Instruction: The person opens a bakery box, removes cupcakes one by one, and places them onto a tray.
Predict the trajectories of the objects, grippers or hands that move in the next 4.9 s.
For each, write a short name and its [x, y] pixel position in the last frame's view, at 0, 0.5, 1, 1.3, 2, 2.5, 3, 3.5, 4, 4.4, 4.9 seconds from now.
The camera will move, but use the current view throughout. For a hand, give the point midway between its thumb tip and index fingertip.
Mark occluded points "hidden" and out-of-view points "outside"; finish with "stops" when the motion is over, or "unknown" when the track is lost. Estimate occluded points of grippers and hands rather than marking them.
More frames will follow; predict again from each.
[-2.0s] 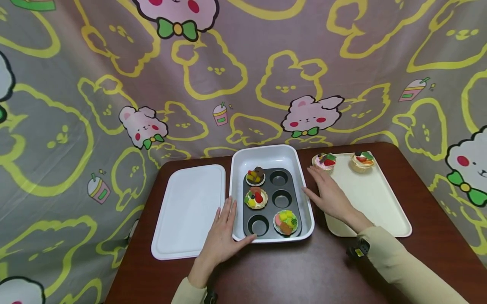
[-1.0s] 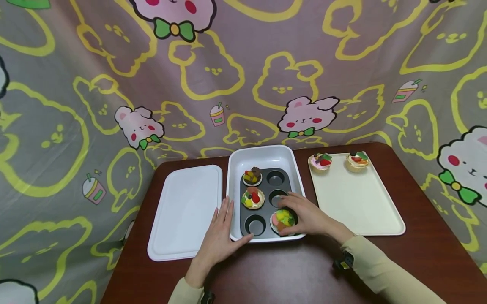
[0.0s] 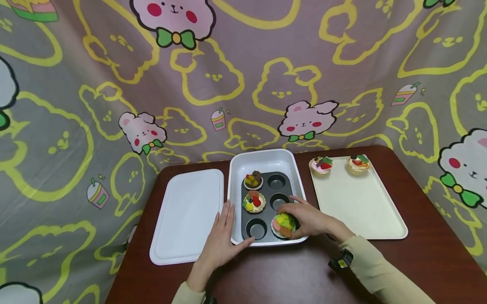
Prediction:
cupcake with yellow, green and pink toppings: [284, 225] [284, 225] [282, 221] [283, 218] [284, 200] [285, 199] [299, 193] [322, 187] [342, 186] [353, 185] [363, 183]
right hand: [281, 226] [280, 226] [281, 224] [280, 221] [283, 202] [289, 200] [302, 195] [323, 189] [344, 188] [355, 187] [365, 186]

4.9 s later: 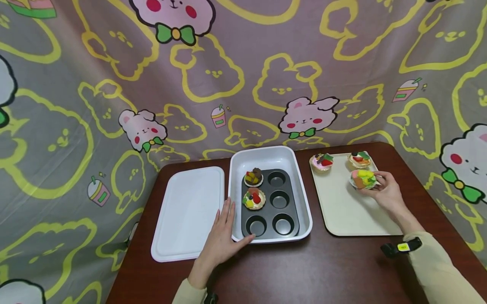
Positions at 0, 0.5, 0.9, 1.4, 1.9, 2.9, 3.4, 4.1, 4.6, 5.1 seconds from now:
right hand: [366, 183] [371, 183] [369, 183] [365, 180] [345, 176] [291, 178] [272, 179] [255, 175] [250, 174] [254, 176]

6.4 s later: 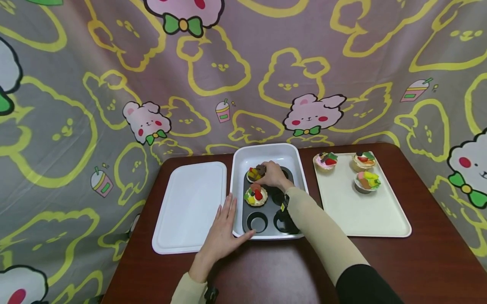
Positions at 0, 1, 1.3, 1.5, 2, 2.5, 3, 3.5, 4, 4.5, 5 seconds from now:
chocolate cupcake with fruit topping: [256, 173] [262, 162] [267, 160] [271, 161] [288, 164] [308, 169] [326, 174] [333, 179] stops
right hand: [255, 176] [261, 164] [268, 162] [273, 163] [291, 164] [310, 169] [326, 176] [333, 181] [335, 183] stops

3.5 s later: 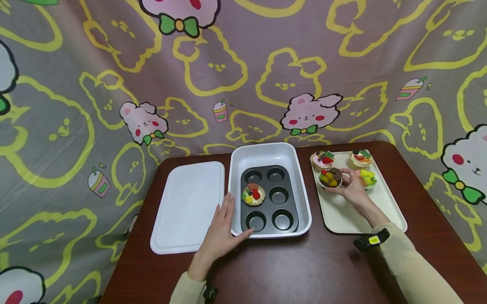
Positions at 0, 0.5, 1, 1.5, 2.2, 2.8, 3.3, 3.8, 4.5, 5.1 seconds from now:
right hand: [330, 180] [332, 182] [333, 182] [335, 180] [288, 189] [253, 193] stops

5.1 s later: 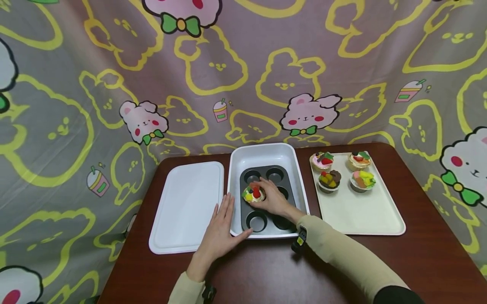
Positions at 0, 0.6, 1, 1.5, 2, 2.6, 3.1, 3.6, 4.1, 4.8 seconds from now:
cream cupcake with strawberry and mixed fruit: [254, 193] [255, 190] [257, 185] [257, 186] [270, 184] [286, 185] [305, 188] [333, 194] [357, 200] [365, 207]
right hand: [251, 194] [252, 191] [253, 186] [255, 186] [269, 183] [286, 183] [306, 188] [336, 195] [358, 201] [365, 210]

